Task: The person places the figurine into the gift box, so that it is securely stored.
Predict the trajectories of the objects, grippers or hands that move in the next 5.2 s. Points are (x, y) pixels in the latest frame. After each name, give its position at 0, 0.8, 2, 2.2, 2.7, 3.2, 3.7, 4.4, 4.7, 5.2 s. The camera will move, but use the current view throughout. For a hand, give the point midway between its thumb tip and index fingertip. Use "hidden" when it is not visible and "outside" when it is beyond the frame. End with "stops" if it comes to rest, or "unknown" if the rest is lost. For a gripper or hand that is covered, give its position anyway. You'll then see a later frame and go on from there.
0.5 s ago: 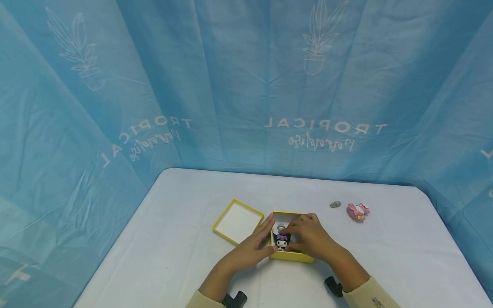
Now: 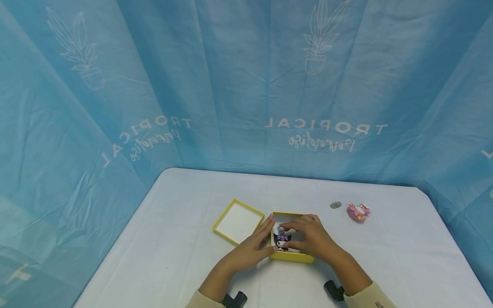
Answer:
right hand: (274, 235) (282, 220) (308, 203) (313, 199) (327, 194) (339, 191) (348, 191) unknown

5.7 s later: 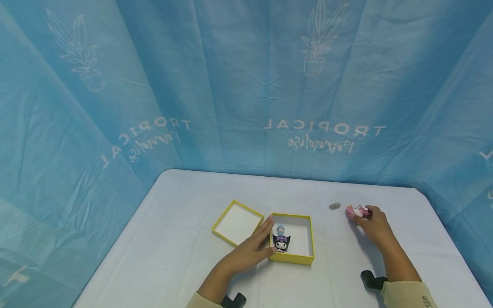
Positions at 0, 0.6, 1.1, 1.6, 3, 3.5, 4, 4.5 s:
pink and white My Melody figurine: (357, 210) (358, 209) (357, 207) (356, 208) (347, 211) (341, 211) (335, 215) (332, 220)

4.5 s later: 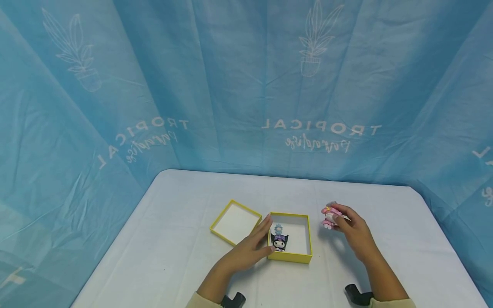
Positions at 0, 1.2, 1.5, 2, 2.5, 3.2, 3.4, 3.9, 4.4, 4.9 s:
pink and white My Melody figurine: (330, 217) (320, 219) (318, 220) (313, 219) (305, 221) (297, 225) (296, 227) stops
right hand: (322, 207) (308, 217) (306, 218) (302, 217) (294, 220) (288, 224) (287, 226) stops

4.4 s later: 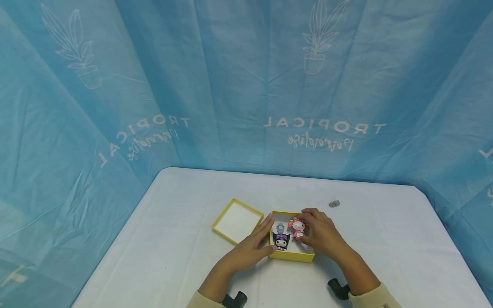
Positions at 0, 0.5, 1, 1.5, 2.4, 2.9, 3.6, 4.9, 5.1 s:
right hand: (289, 226) (288, 227) (288, 227) (288, 227) (289, 223) (297, 216) (310, 201) (325, 196) (327, 197)

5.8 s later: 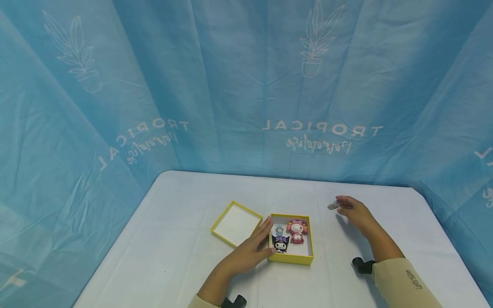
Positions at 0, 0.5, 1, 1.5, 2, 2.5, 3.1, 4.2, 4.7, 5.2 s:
right hand: (328, 203) (327, 205) (324, 209) (323, 210) (325, 209) (326, 207) (326, 201) (322, 204) (320, 205) (318, 207)

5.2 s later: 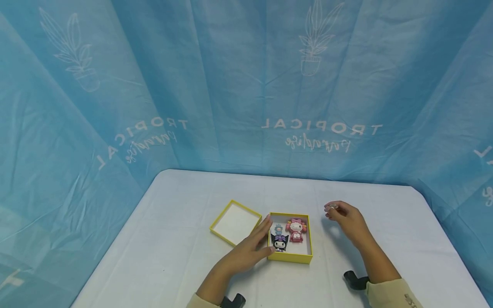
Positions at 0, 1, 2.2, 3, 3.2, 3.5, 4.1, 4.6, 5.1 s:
tiny gray figurine: (330, 209) (324, 216) (320, 218) (312, 224) (308, 226) (305, 230) (301, 237) (298, 241) (297, 245)
right hand: (317, 206) (311, 209) (310, 215) (303, 222) (300, 224) (296, 227) (291, 235) (288, 239) (287, 244)

